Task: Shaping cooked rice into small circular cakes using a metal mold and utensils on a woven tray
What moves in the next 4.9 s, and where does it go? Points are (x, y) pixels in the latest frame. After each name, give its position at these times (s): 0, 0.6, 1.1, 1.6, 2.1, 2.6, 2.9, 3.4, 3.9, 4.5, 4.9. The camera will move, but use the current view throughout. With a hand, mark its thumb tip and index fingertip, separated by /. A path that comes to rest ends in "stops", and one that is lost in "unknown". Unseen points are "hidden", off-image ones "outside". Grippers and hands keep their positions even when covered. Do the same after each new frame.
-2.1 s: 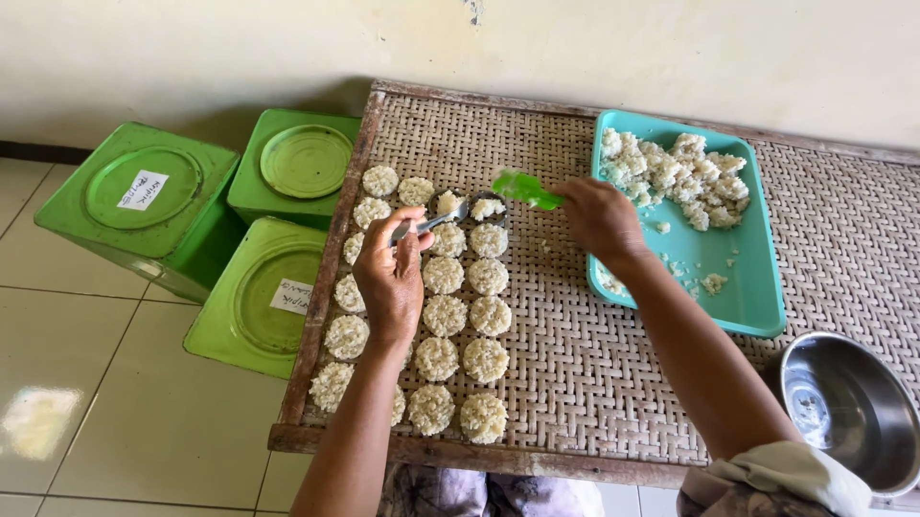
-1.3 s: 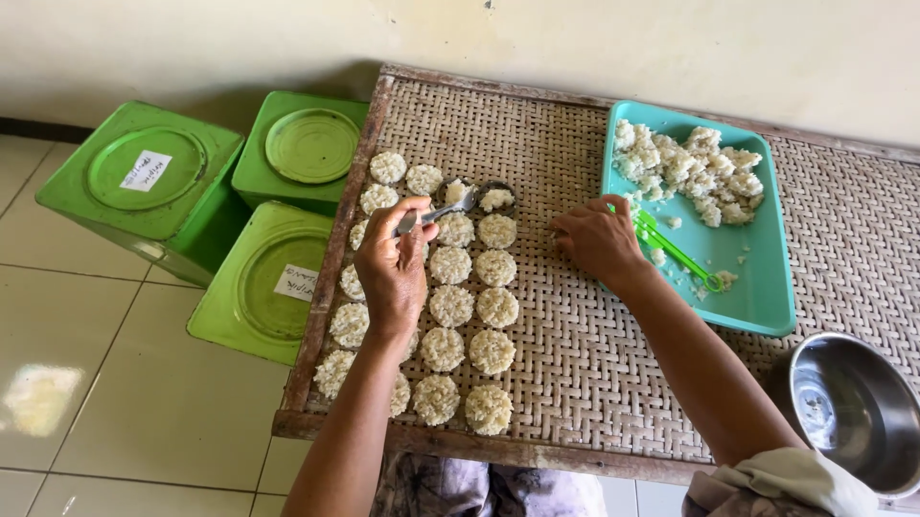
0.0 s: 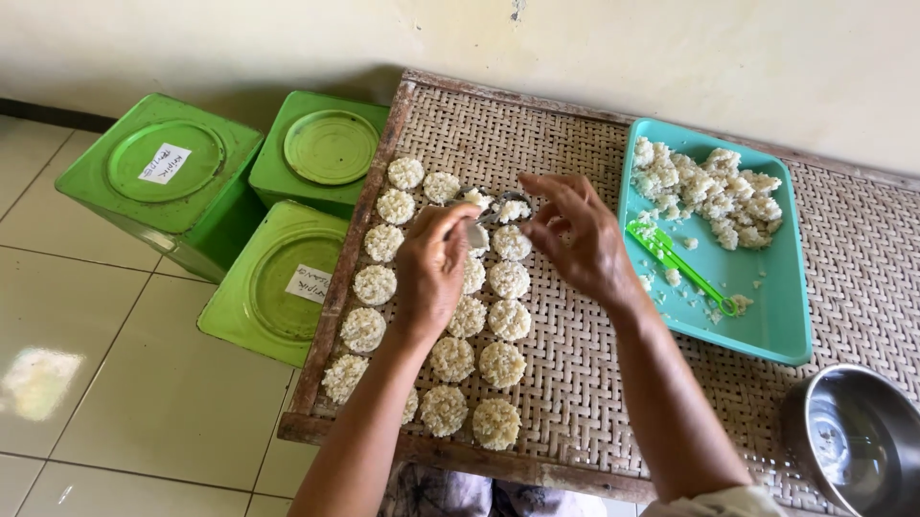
metal spoon: (470, 215) (480, 212) (498, 215) (497, 224) (485, 216) (491, 227) (490, 222) (497, 222) (493, 213) (486, 214) (490, 222)
metal fork: hidden (598, 196) (583, 208) (583, 210) (566, 217) (575, 216) (570, 212) (565, 212) (565, 212) (574, 211) (568, 217)
left hand: (462, 228)/(476, 208) (463, 214)/(468, 187) (479, 218)/(483, 195) (476, 232)/(480, 212) (455, 222)/(462, 206) (466, 232)/(470, 217) (467, 227)/(472, 209) (476, 226)/(481, 210) (476, 214)/(481, 199) (462, 215)/(467, 200) (468, 220)/(474, 207)
right hand: (524, 224)/(520, 185) (623, 195)/(619, 191) (601, 198)/(599, 192) (590, 206)/(587, 198) (581, 213)/(575, 206) (585, 212)/(578, 204) (586, 212)/(577, 206) (570, 214)/(564, 208) (573, 212)/(566, 209) (583, 210)/(573, 207) (584, 209)/(576, 204)

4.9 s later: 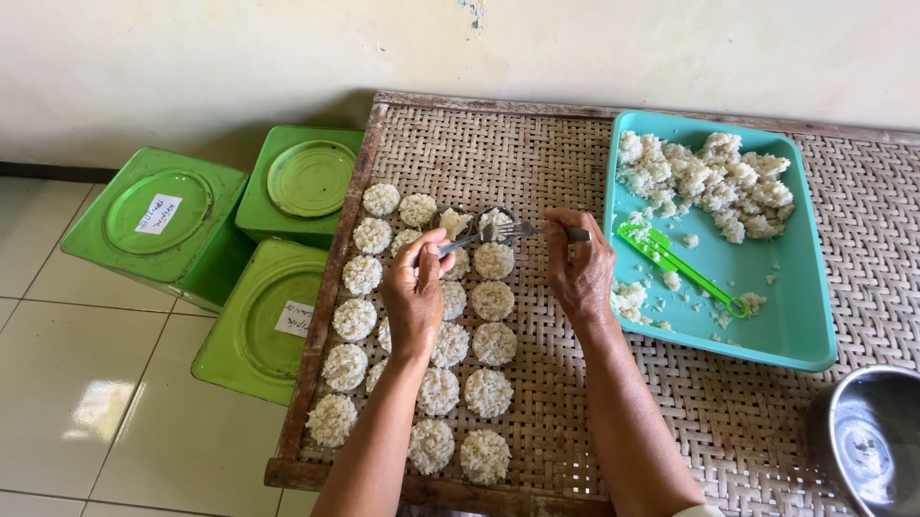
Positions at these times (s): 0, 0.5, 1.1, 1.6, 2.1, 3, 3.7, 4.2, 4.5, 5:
metal spoon: (457, 244) (463, 247) (440, 235) (408, 239) (398, 242) (397, 245) (406, 240) (410, 237) stops
metal fork: (540, 230) (540, 226) (529, 228) (492, 225) (507, 223) (497, 228) (500, 225) (509, 226) (514, 225) (520, 223)
left hand: (433, 246)/(440, 231) (439, 250)/(446, 235) (405, 246)/(412, 228) (374, 255)/(382, 235) (367, 257)/(374, 238) (368, 262)/(373, 243) (380, 250)/(388, 234) stops
right hand: (556, 219)/(547, 215) (551, 221)/(543, 217) (546, 218)/(536, 217) (501, 229)/(495, 226) (521, 217)/(511, 213) (509, 226)/(497, 221) (516, 224)/(506, 220) (527, 223)/(515, 221) (530, 222)/(519, 219) (535, 220)/(524, 218)

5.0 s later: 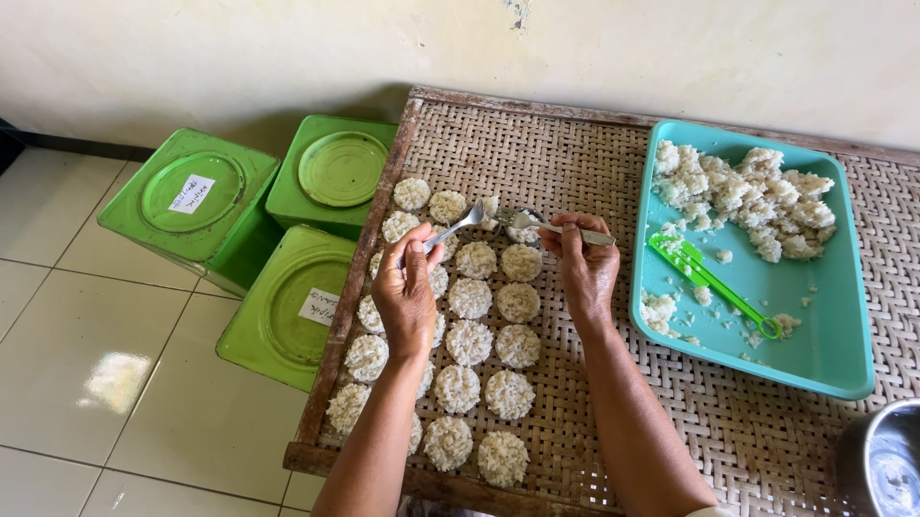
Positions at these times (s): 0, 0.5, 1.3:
metal spoon: (450, 231) (448, 230) (486, 242)
metal fork: (556, 228) (558, 228) (579, 227)
left hand: (416, 243)/(424, 225) (416, 243)/(422, 224) (457, 247)/(465, 231)
right hand: (573, 226)/(561, 223) (572, 226)/(560, 222) (599, 221)/(591, 216)

